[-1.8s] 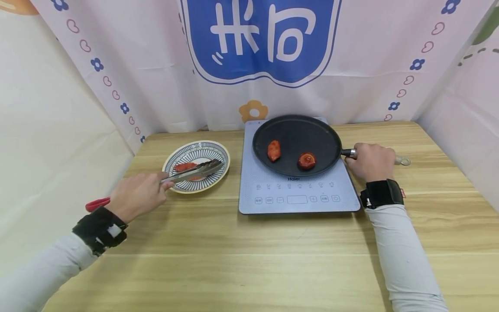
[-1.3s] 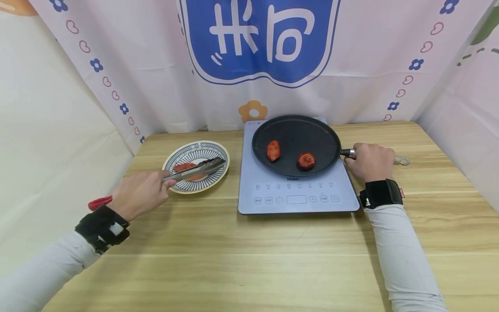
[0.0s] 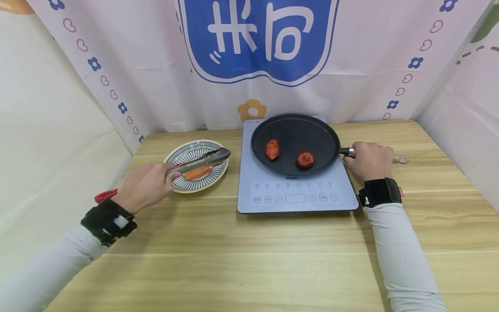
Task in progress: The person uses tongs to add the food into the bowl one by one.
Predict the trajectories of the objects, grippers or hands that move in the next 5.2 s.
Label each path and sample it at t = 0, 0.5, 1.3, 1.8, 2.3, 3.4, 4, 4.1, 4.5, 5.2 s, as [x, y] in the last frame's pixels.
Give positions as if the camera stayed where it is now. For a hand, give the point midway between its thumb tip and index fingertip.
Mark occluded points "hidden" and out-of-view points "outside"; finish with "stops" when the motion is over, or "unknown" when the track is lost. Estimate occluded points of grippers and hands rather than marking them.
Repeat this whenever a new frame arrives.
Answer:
metal tongs with red handle: [176, 169] [179, 166] [183, 161] [188, 158] [195, 156] [208, 150] [214, 148] [216, 147] [220, 145] [225, 144]
dark red curled food piece: [218, 153] [221, 149] [226, 143] [231, 140] [237, 138] [250, 136] [254, 135] [254, 135] [259, 135] [260, 134]
left hand: [172, 172] [174, 169] [177, 169] [180, 168] [185, 165] [200, 159] [208, 155] [209, 154] [214, 152] [219, 152]

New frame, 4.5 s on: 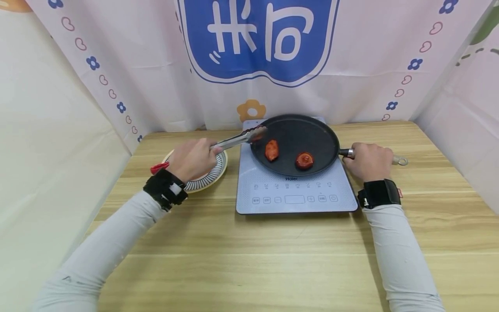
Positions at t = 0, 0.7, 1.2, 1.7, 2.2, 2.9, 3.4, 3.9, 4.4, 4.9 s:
metal tongs with red handle: [219, 146] [224, 145] [231, 143] [237, 142] [242, 140] [242, 139] [237, 138] [226, 140] [219, 142] [213, 146]
dark red curled food piece: [258, 135] [260, 135] [265, 134] [270, 135] [272, 134] stops
left hand: [213, 152] [218, 152] [226, 149] [233, 145] [235, 147] [234, 144] [229, 143] [222, 146] [214, 150] [208, 153]

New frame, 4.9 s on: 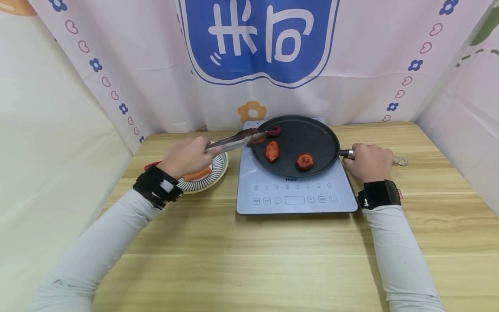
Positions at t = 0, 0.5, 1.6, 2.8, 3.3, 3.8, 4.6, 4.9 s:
metal tongs with red handle: [214, 146] [204, 151] [184, 157] [156, 163] [140, 170] [138, 176] [149, 176] [150, 177]
left hand: [209, 154] [200, 158] [180, 166] [157, 169] [143, 173] [141, 178] [147, 178] [149, 181]

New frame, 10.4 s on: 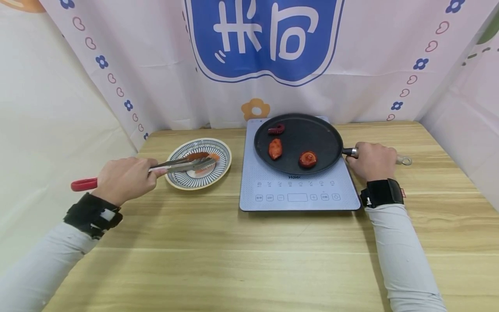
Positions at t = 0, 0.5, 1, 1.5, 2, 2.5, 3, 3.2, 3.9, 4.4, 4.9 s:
metal tongs with red handle: [157, 168] [158, 167] [157, 167] [158, 165] [160, 162] [162, 159] [164, 158] [165, 158] [168, 155] [172, 153] [178, 150]
long orange food piece: [207, 163] [207, 163] [208, 162] [208, 161] [211, 158] [213, 156] [216, 155] [217, 154] [221, 153] [225, 151] [230, 149]
left hand: [156, 171] [155, 173] [154, 173] [155, 171] [157, 168] [161, 163] [164, 163] [164, 162] [166, 162] [170, 160] [176, 158]

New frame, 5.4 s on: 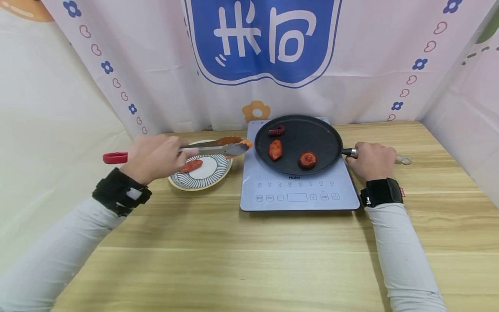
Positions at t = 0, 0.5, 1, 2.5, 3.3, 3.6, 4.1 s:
metal tongs with red handle: [186, 149] [194, 146] [206, 144] [257, 135] [260, 139] stops
long orange food piece: [238, 148] [247, 146] [259, 144] [299, 141] [298, 147] stops
left hand: [184, 155] [188, 154] [202, 150] [249, 141] [250, 146] stops

